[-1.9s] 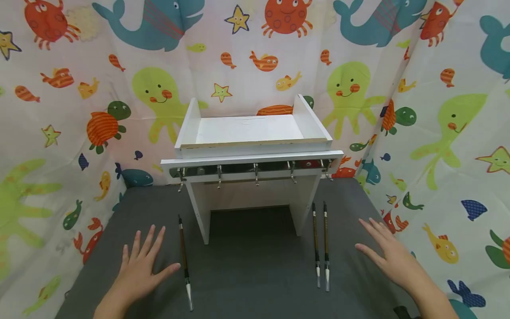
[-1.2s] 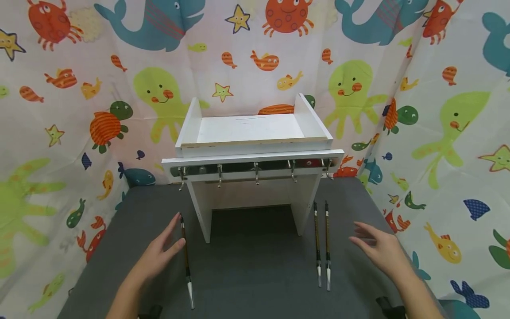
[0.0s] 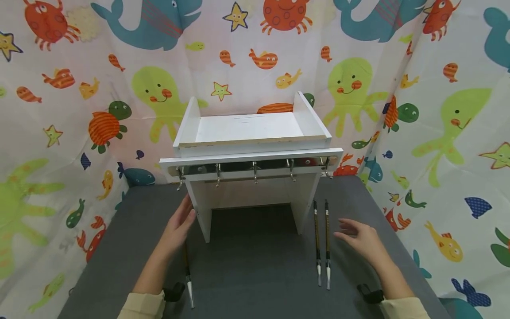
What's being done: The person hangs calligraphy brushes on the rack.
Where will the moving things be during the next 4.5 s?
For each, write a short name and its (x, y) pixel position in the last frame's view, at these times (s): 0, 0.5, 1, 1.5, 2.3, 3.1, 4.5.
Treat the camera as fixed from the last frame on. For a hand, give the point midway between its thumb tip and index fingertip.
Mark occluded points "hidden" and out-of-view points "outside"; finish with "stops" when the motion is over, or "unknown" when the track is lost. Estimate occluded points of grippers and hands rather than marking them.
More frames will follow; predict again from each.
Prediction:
brown calligraphy brush with white tip: (328, 243) (328, 243) (328, 243) (328, 243) (336, 229) (336, 220) (321, 224)
right hand: (336, 225) (329, 223) (329, 227) (329, 233) (336, 226) (334, 215) (317, 224)

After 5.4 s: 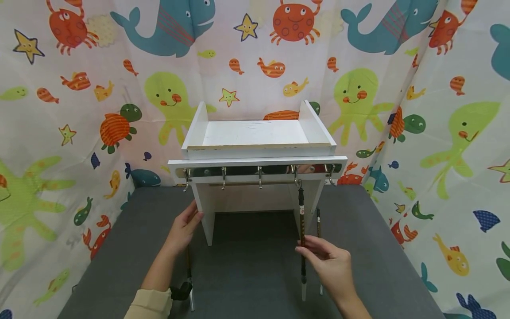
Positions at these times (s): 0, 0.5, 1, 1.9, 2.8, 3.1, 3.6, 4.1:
brown calligraphy brush with white tip: (303, 241) (300, 243) (299, 239) (290, 215) stops
brown calligraphy brush with white tip: (320, 236) (320, 236) (320, 236) (320, 236) (320, 236) (320, 236) (320, 236) (317, 246)
right hand: (301, 242) (299, 243) (296, 238) (298, 231) (319, 225) (319, 227) (321, 230) (321, 233)

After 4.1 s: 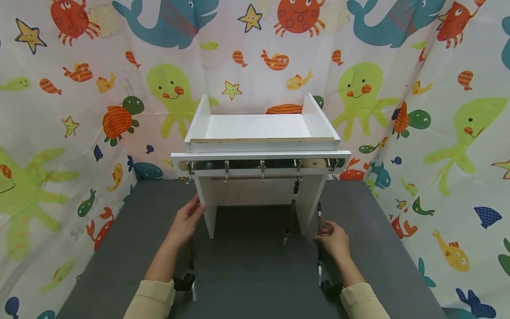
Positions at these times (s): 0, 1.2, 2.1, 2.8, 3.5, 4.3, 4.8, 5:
brown calligraphy brush with white tip: (320, 244) (325, 231) (330, 213) (333, 209) (331, 216) (294, 229) (277, 237) (276, 237)
right hand: (322, 228) (327, 224) (332, 213) (333, 209) (314, 218) (290, 230) (280, 237) (279, 237)

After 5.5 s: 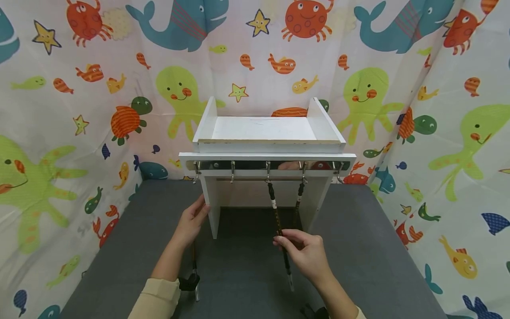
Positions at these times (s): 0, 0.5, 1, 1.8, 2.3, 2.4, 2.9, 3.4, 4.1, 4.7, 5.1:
brown calligraphy brush with white tip: (280, 234) (278, 232) (269, 216) stops
left hand: (212, 197) (212, 198) (212, 198) (211, 198) (211, 197) (211, 197) (210, 200) (197, 211) (194, 228) (199, 233) (197, 233)
right hand: (278, 236) (276, 233) (280, 227) (333, 194) (324, 192) stops

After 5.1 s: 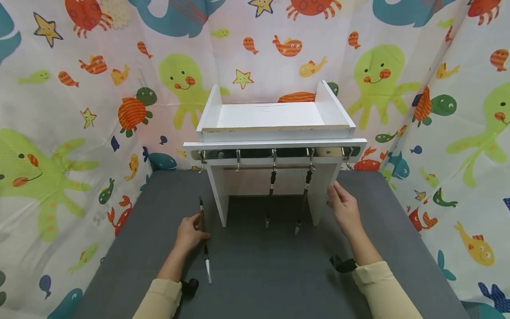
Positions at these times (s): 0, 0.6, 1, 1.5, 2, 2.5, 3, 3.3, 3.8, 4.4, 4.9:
brown calligraphy brush with white tip: (205, 238) (198, 235) (194, 236) (193, 232) (191, 225) (189, 217) (192, 212) (197, 211) (217, 216) (230, 222) (231, 224)
left hand: (207, 223) (202, 225) (198, 227) (198, 222) (199, 216) (199, 212) (203, 208) (209, 209) (228, 216) (241, 223) (242, 224)

